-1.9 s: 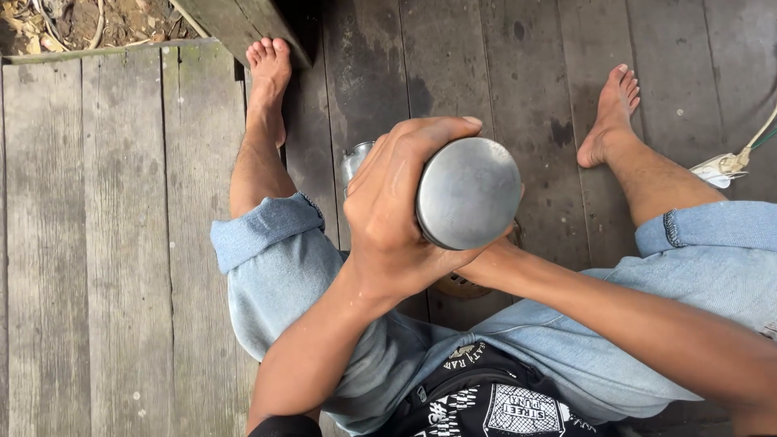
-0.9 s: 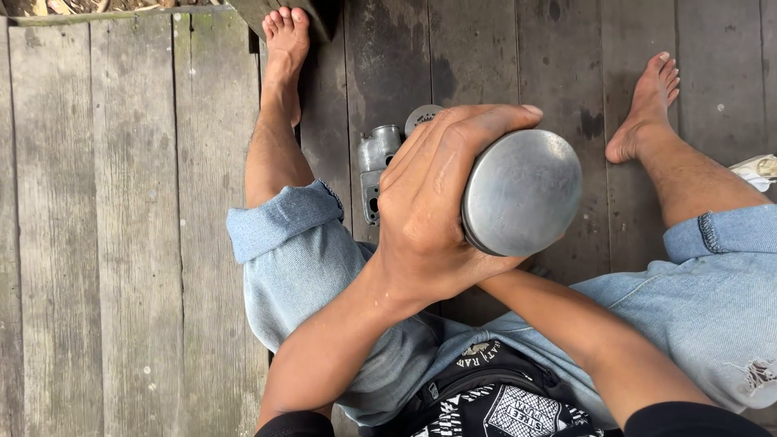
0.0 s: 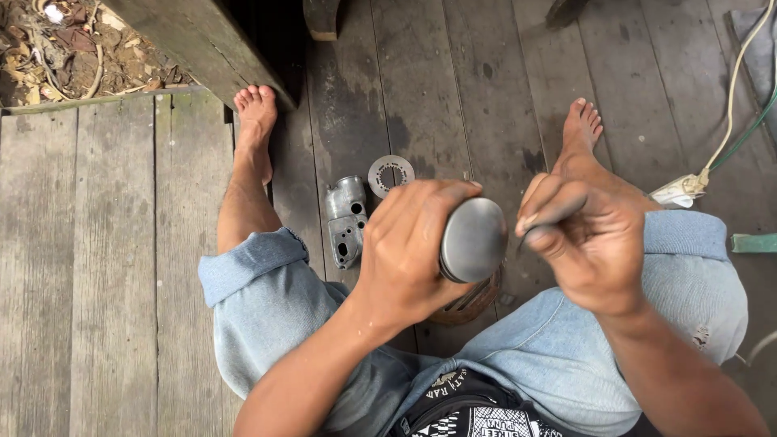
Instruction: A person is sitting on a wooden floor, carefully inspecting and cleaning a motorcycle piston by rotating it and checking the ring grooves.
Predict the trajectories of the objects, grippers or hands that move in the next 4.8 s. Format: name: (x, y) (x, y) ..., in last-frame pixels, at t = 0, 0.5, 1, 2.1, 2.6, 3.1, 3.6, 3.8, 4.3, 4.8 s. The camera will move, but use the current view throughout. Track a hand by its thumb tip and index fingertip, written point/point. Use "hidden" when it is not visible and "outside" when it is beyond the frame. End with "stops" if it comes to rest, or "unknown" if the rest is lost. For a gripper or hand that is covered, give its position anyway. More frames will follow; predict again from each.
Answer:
silver motorcycle piston: (471, 240) (467, 249) (468, 249) (463, 245) (471, 257) (467, 255) (462, 273) (463, 274) (465, 275) (469, 279)
small dark gray sandpaper piece: (529, 231) (518, 239) (508, 248) (514, 246) (510, 267) (506, 277) (504, 298) (502, 306) (501, 310) (494, 323)
left hand: (497, 238)/(475, 192) (487, 258)/(471, 202) (488, 253)/(472, 201) (491, 264)/(464, 198) (493, 268)/(476, 210) (493, 268)/(474, 208) (497, 291)/(472, 226) (493, 285)/(470, 227) (490, 287)/(472, 227) (496, 290)/(477, 232)
right hand: (525, 240)/(537, 235) (498, 263)/(512, 171) (497, 243)/(501, 234) (538, 264)/(538, 252) (506, 250)/(513, 210) (503, 257)/(519, 187) (500, 275)/(517, 197) (497, 282)/(517, 202) (497, 286)/(518, 209) (489, 306)/(508, 222)

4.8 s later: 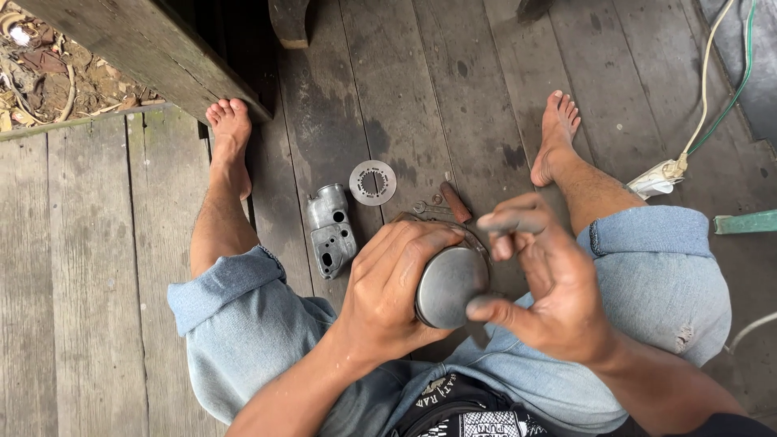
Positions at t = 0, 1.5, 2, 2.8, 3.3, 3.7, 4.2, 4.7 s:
silver motorcycle piston: (450, 286) (442, 278) (433, 270) (437, 271) (437, 269) (440, 269) (444, 276) (445, 276)
small dark gray sandpaper piece: (477, 330) (471, 284) (454, 264) (457, 259) (455, 259) (439, 285) stops
left hand: (478, 297)/(457, 239) (480, 311)/(458, 235) (469, 309)/(452, 229) (476, 308)/(448, 227) (475, 307)/(451, 225) (458, 308)/(450, 230) (471, 309)/(453, 234) (469, 308)/(454, 234)
right hand: (471, 313)/(488, 227) (472, 319)/(462, 299) (487, 387)/(440, 282) (475, 386)/(438, 275) (481, 388)/(436, 278) (471, 428)/(420, 310) (473, 419)/(427, 306) (472, 426)/(424, 304)

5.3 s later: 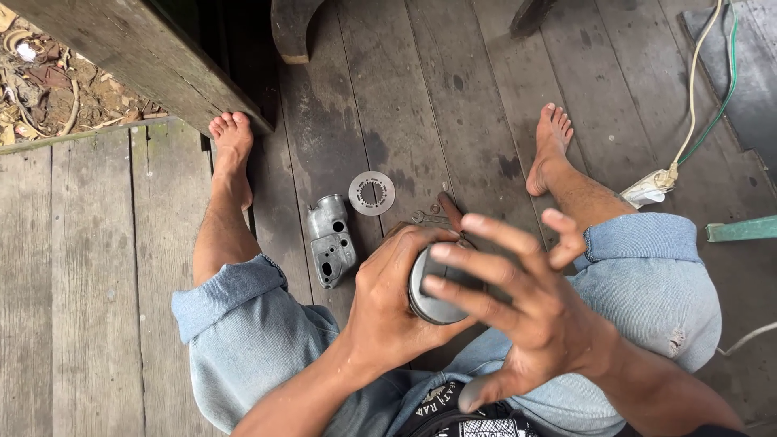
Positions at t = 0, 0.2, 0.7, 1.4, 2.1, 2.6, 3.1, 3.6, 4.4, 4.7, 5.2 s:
silver motorcycle piston: (442, 284) (442, 284) (438, 283) (428, 280) (411, 269) (410, 268) (410, 269) (419, 274) (404, 266) (411, 267) (422, 274)
small dark gray sandpaper piece: (442, 268) (445, 264) (445, 264) (439, 294) (444, 281) (445, 277) (443, 279) (449, 258) (451, 262) (447, 254) (449, 250)
left hand: (478, 306)/(451, 238) (476, 310)/(452, 240) (471, 306)/(450, 238) (463, 309)/(439, 235) (458, 300)/(430, 229) (453, 300)/(432, 231) (459, 299)/(432, 231) (457, 299)/(434, 233) (443, 291)/(415, 224) (450, 287)/(421, 224) (456, 296)/(429, 230)
right hand: (463, 413)/(424, 286) (467, 404)/(428, 279) (468, 404)/(427, 282) (475, 417)/(426, 307) (480, 416)/(430, 304) (479, 408)/(435, 300) (483, 414)/(434, 301) (486, 396)/(439, 276) (485, 411)/(440, 281) (484, 399)/(440, 270) (493, 398)/(443, 269)

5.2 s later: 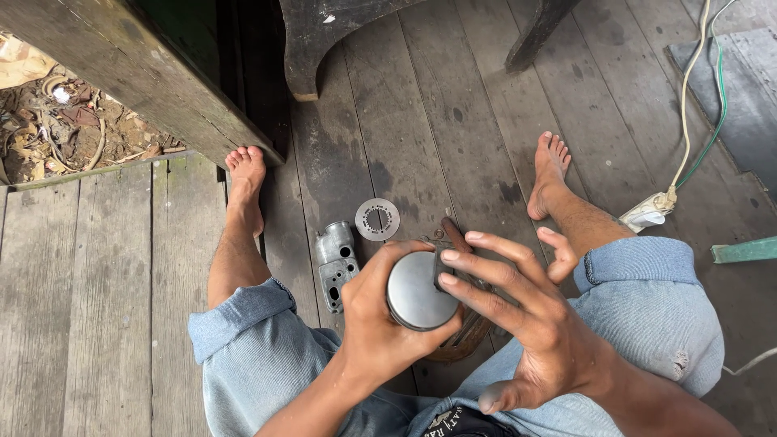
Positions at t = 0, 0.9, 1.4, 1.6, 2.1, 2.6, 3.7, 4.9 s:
silver motorcycle piston: (421, 290) (438, 297) (421, 285) (430, 287) (418, 282) (427, 288) (439, 298) (429, 290)
small dark gray sandpaper piece: (446, 267) (438, 273) (441, 268) (436, 288) (441, 282) (435, 280) (440, 280) (446, 296)
left hand: (454, 311)/(426, 249) (463, 318)/(439, 259) (451, 309)/(422, 244) (453, 311)/(430, 251) (446, 302)/(419, 243) (453, 312)/(428, 248) (449, 314)/(439, 259) (455, 311)/(430, 250)
right hand: (488, 406)/(441, 285) (474, 410)/(432, 291) (474, 402)/(436, 286) (471, 422)/(426, 306) (479, 414)/(433, 301) (471, 416)/(427, 298) (471, 412)/(427, 295) (482, 430)/(436, 309)

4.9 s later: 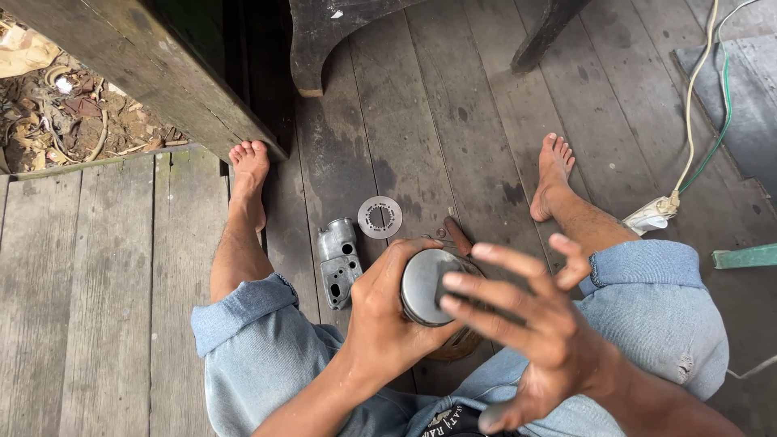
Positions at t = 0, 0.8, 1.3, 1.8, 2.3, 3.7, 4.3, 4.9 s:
silver motorcycle piston: (435, 286) (423, 290) (423, 289) (421, 291) (420, 295) (428, 278) (416, 281) (421, 298)
small dark gray sandpaper piece: (452, 293) (455, 297) (453, 287) (456, 304) (457, 312) (432, 293) (450, 292) (465, 292)
left hand: (460, 309)/(436, 247) (459, 323)/(442, 254) (457, 320)/(441, 252) (463, 328)/(440, 255) (461, 333)/(441, 258) (448, 307)/(431, 247) (457, 315)/(438, 255) (465, 337)/(453, 276)
right hand: (486, 427)/(441, 306) (495, 430)/(452, 314) (484, 421)/(439, 310) outside/(441, 326) outside/(444, 334) (450, 422)/(416, 312) (474, 426)/(433, 310) (519, 427)/(454, 309)

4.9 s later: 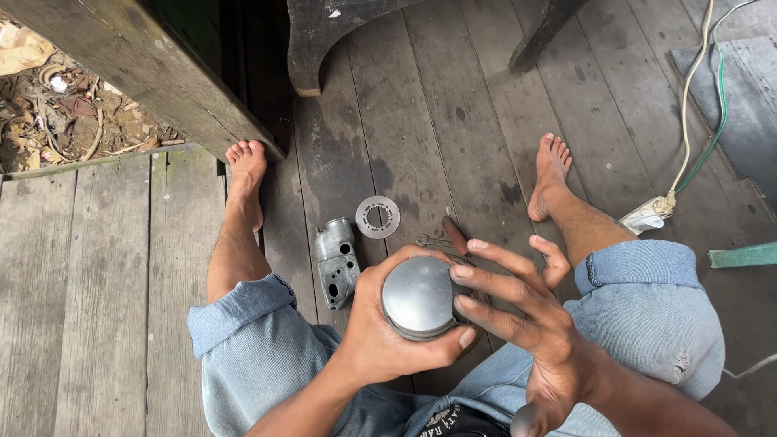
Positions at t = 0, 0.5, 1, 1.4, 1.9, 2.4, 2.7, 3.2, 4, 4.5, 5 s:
silver motorcycle piston: (420, 296) (440, 305) (437, 294) (436, 293) (438, 290) (440, 283) (437, 280) (442, 279) (428, 275) (426, 271) (434, 275)
small dark gray sandpaper piece: (464, 290) (459, 291) (449, 283) (455, 274) (447, 273) (439, 265) (436, 260) (445, 256) (432, 281) (432, 279) (432, 256)
left hand: (464, 336)/(452, 275) (472, 332)/(444, 261) (455, 309)/(434, 252) (454, 297)/(433, 248) (434, 295)/(431, 242) (436, 290)/(429, 241) (429, 293)/(425, 240) (429, 302)/(430, 242) (406, 287)/(402, 232) (408, 293)/(402, 230) (432, 299)/(416, 240)
right hand: (518, 426)/(453, 308) (507, 405)/(446, 284) (482, 424)/(431, 303) (477, 407)/(441, 276) (474, 412)/(434, 279) (476, 436)/(427, 299) (483, 431)/(447, 276) (471, 421)/(472, 248) (460, 436)/(457, 270) outside/(455, 273) (458, 422)/(458, 252)

